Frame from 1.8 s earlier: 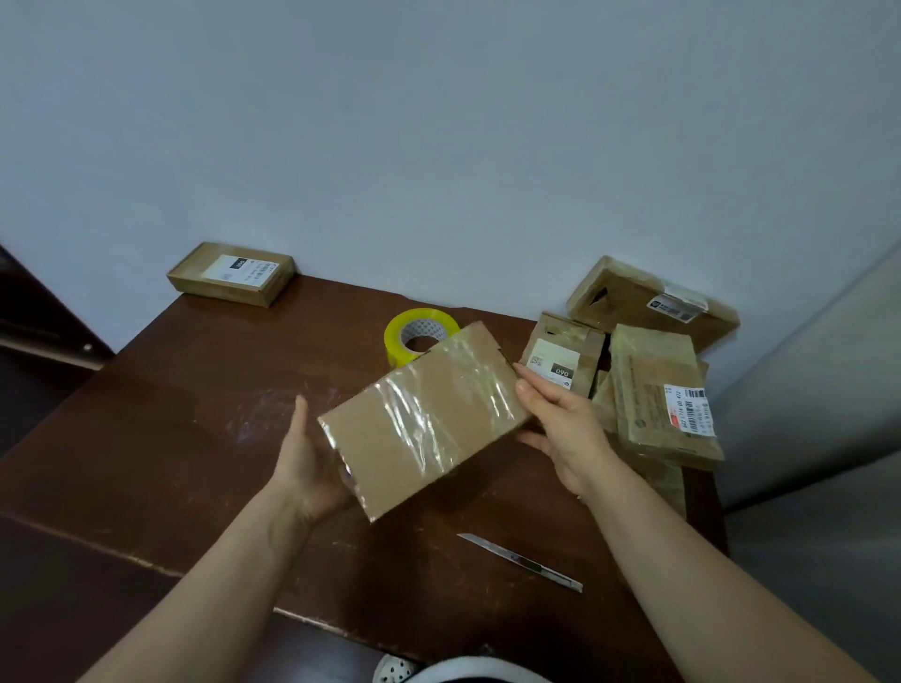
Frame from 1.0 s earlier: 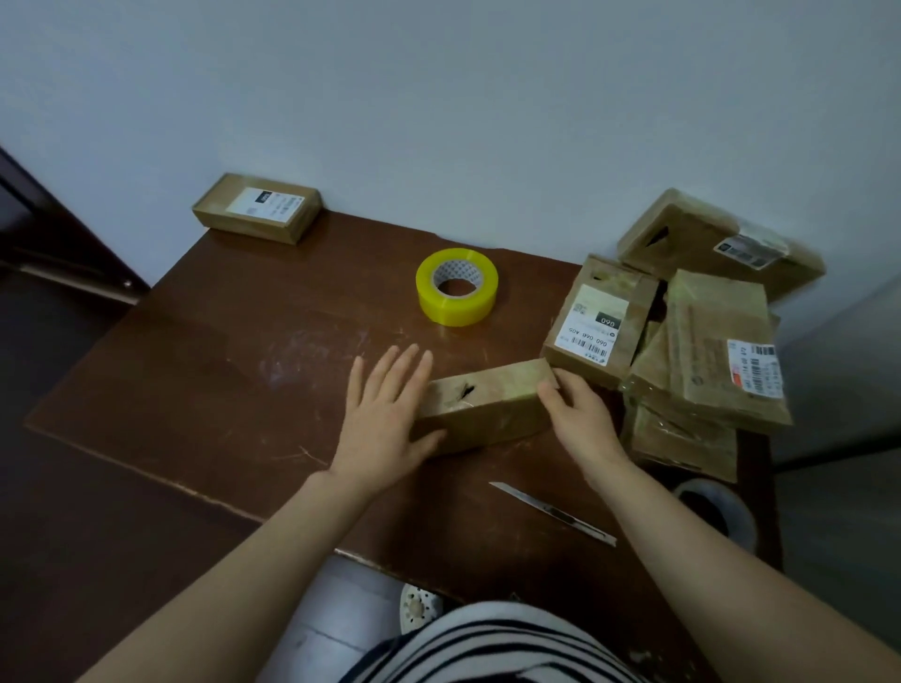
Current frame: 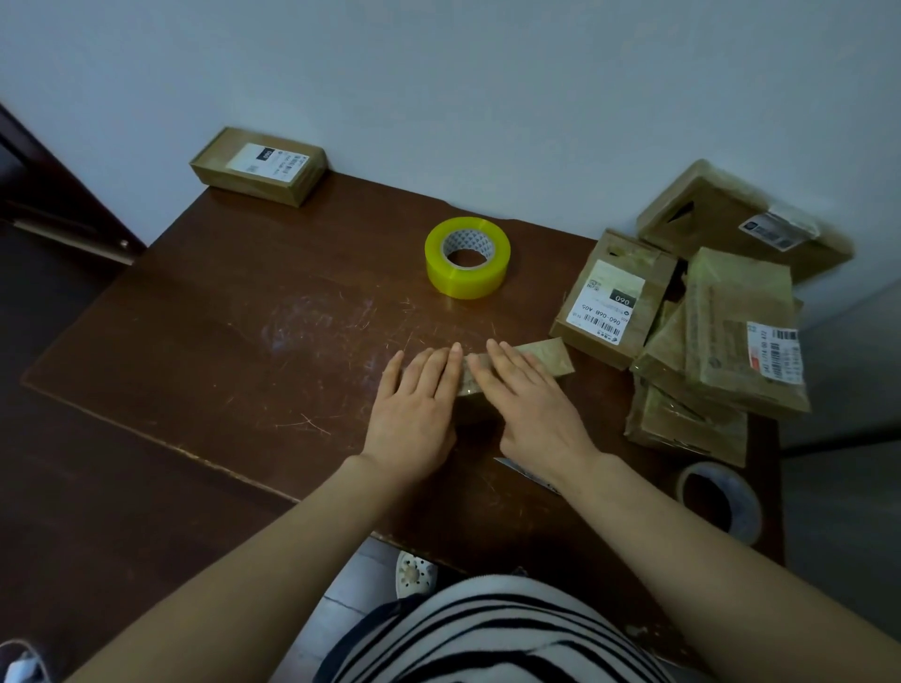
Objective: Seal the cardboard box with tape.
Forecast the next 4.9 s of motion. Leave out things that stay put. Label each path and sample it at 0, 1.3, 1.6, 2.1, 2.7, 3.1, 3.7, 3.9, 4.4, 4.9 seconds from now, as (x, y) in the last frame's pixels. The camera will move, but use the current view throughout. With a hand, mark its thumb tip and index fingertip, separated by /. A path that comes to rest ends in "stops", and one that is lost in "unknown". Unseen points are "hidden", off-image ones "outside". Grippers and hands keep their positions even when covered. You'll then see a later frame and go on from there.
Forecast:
taped cardboard box with white label: (481, 380) (490, 387) (485, 395) (503, 368) (490, 392) (491, 386) (494, 390) (490, 391) (488, 390) (501, 386)
left hand: (448, 417)/(452, 348) (445, 373)/(437, 337) (406, 384)/(407, 392) (432, 406)/(422, 345) (452, 398)/(447, 361) (492, 364)/(492, 358) (490, 369)/(477, 367) (486, 367)/(478, 370) (485, 367)/(487, 363) (495, 370)/(486, 357)
right hand: (501, 410)/(470, 343) (563, 344)/(559, 335) (561, 338)/(558, 353) (575, 417)/(587, 347) (525, 393)/(526, 350) (507, 387)/(506, 349) (507, 387)/(503, 352) (507, 386)/(502, 350) (511, 383)/(502, 357) (563, 414)/(570, 391)

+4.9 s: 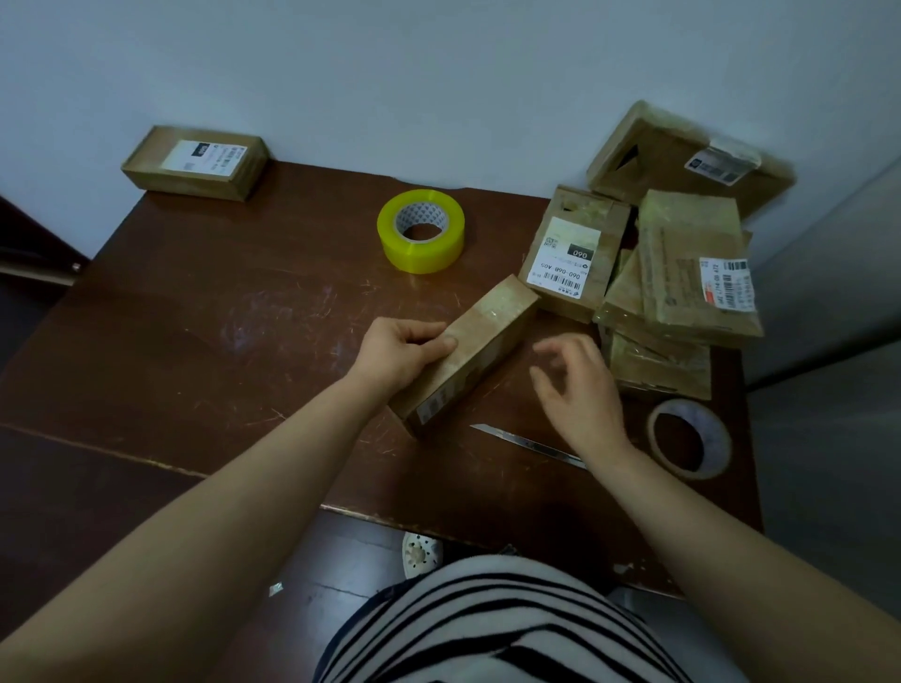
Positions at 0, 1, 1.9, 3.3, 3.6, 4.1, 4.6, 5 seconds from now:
taped cardboard box with white label: (465, 352) (469, 355) (463, 345) (463, 345) (459, 344) (459, 343) (427, 347) (422, 343)
left hand: (456, 336)/(447, 325) (453, 360)/(449, 347) (451, 381)/(445, 350) (443, 401)/(412, 334) (443, 400)/(413, 333) (448, 398)/(419, 336) (385, 356)/(381, 354) (468, 366)/(391, 310)
right hand: (529, 371)/(533, 348) (483, 366)/(468, 326) (476, 365)/(460, 334) (436, 345)/(462, 336) (435, 345)/(458, 332) (442, 342)/(456, 327) (528, 345)/(531, 326) (587, 364)/(578, 350)

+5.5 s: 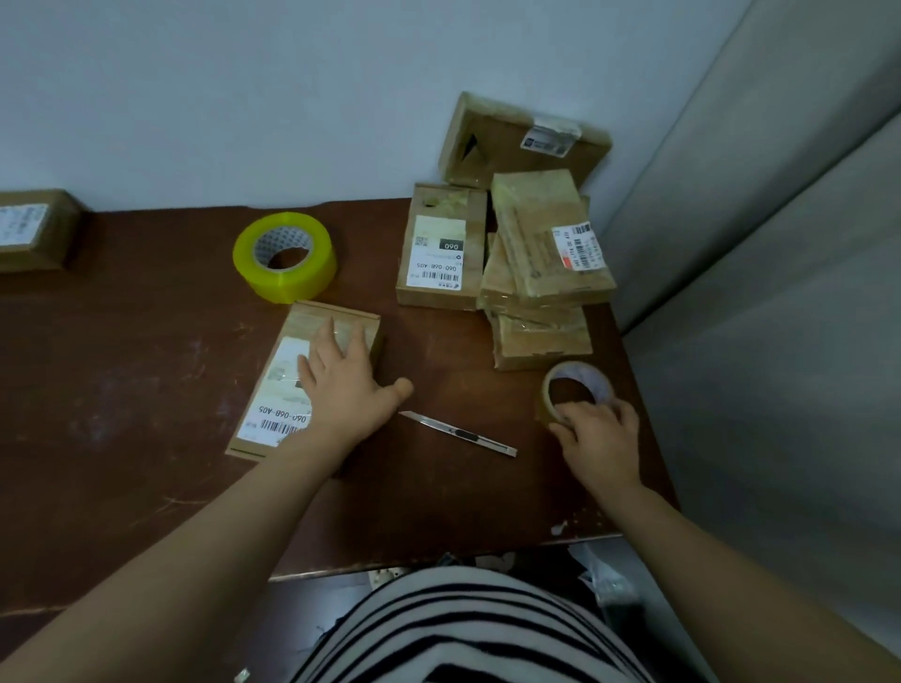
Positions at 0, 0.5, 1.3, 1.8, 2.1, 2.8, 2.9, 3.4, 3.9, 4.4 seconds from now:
taped cardboard box with white label: (306, 383) (299, 389) (305, 382) (301, 386) (285, 397) (257, 405) (257, 405) (257, 405) (257, 405) (253, 392)
thin brownish clear tape roll: (577, 396) (454, 381) (420, 417) (399, 386) (373, 402) (353, 409) (347, 406) (342, 396) (348, 403) (347, 410)
left hand: (404, 378)/(354, 319) (442, 363)/(439, 334) (350, 422)/(255, 394) (299, 452)/(309, 425) (282, 462)/(294, 444) (323, 371)/(321, 379) (305, 359)/(308, 375) (199, 329)/(199, 364) (209, 365)/(216, 393) (253, 374)/(257, 399)
right hand: (552, 416)/(554, 409) (443, 377)/(432, 371) (404, 395)/(415, 412) (392, 364)/(391, 378) (364, 382)/(360, 394) (347, 392)/(337, 403) (338, 394)/(332, 405) (324, 369)/(340, 396) (310, 373)/(341, 402) (310, 380)/(334, 406)

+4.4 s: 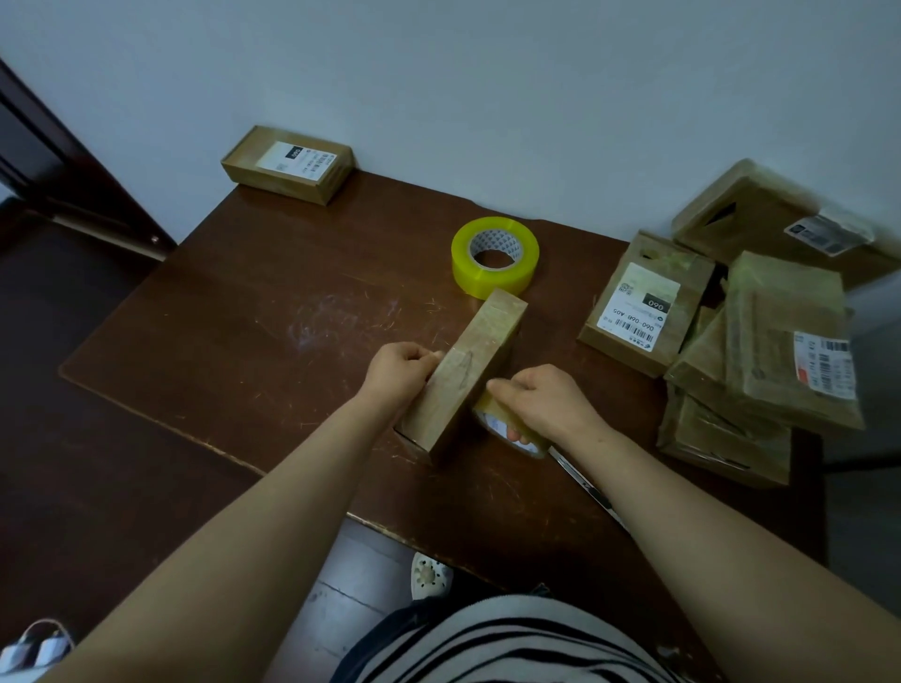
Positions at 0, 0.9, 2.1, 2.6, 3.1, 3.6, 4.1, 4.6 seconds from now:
taped cardboard box with white label: (460, 373) (470, 352) (437, 377) (437, 378) (441, 376) (440, 375) (439, 388) (460, 376)
thin brownish clear tape roll: (512, 421) (506, 421) (498, 449) (490, 448) (496, 452) (501, 457) (506, 462) (472, 404)
left hand: (441, 350)/(437, 373) (494, 415)/(450, 325) (439, 459)/(379, 351) (451, 435)/(400, 347) (436, 328)/(411, 341) (483, 371)/(448, 326) (459, 477)/(435, 388) (454, 413)/(420, 341)
right hand: (489, 378)/(498, 411) (478, 375)/(490, 407) (462, 420)/(456, 412) (457, 423)/(463, 447) (459, 422)/(468, 446) (456, 428)/(473, 453) (461, 424)/(466, 446) (433, 360)/(431, 310)

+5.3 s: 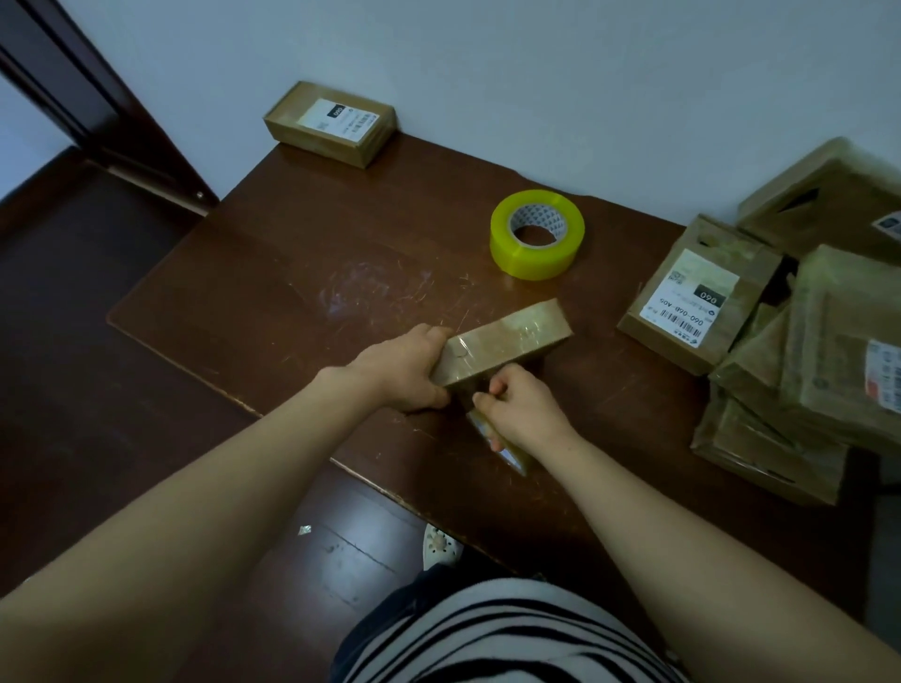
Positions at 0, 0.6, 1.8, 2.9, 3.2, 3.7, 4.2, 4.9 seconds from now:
taped cardboard box with white label: (486, 352) (483, 337) (468, 358) (462, 359) (467, 365) (460, 365) (461, 360) (475, 348)
thin brownish clear tape roll: (503, 435) (490, 415) (456, 357) (543, 432) hidden hidden hidden (518, 419)
left hand: (452, 397)/(449, 325) (510, 294)/(464, 322) (473, 443)/(412, 326) (497, 339)/(432, 303) (458, 289)/(435, 311) (494, 353)/(455, 302) (478, 450)/(456, 374) (470, 375)/(441, 303)
right hand: (473, 390)/(487, 393) (466, 371)/(474, 370) (432, 335)/(445, 305) (501, 414)/(494, 419) (511, 428)/(498, 431) (500, 413)/(490, 418) (496, 403)/(498, 411) (490, 370)/(514, 371)

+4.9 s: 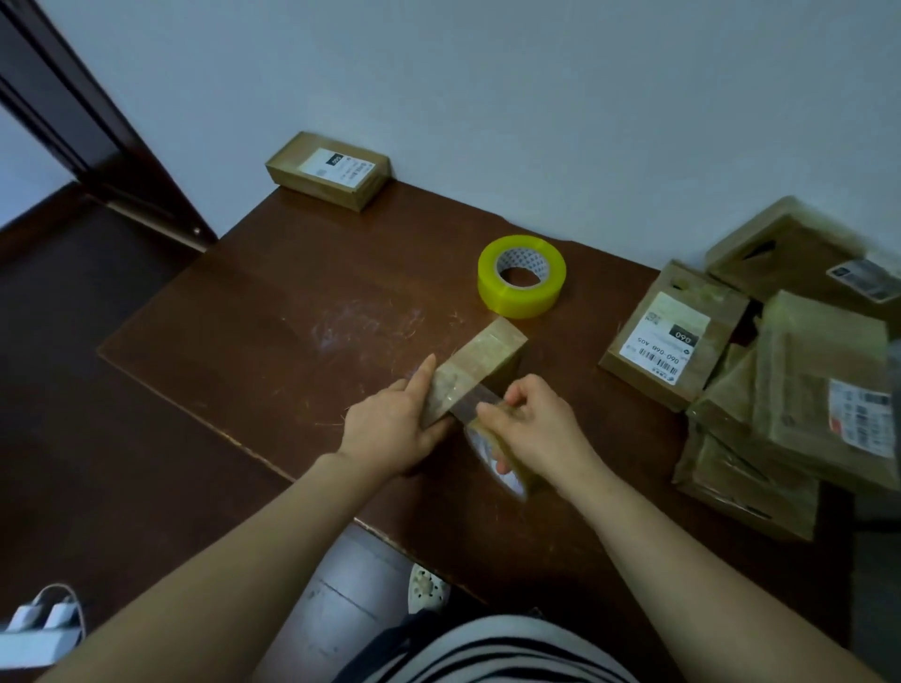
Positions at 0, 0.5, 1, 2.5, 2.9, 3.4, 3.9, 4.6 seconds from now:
taped cardboard box with white label: (462, 383) (461, 377) (470, 369) (475, 415) (467, 419) (467, 414) (465, 416) (478, 397)
thin brownish clear tape roll: (503, 453) (489, 460) (485, 459) (530, 490) (535, 495) (540, 500) (545, 506) (510, 456)
left hand: (457, 410)/(430, 340) (512, 357)/(453, 305) (513, 384)/(493, 305) (473, 487)/(452, 369) (498, 366)/(459, 359) (547, 404)/(507, 353) (505, 487)/(483, 390) (460, 436)/(449, 355)
right hand: (476, 405)/(499, 406) (465, 409)/(473, 401) (468, 413)/(471, 411) (501, 456)/(491, 458) (500, 451)/(496, 470) (512, 467)/(505, 487) (504, 463)/(494, 475) (489, 419)/(494, 383)

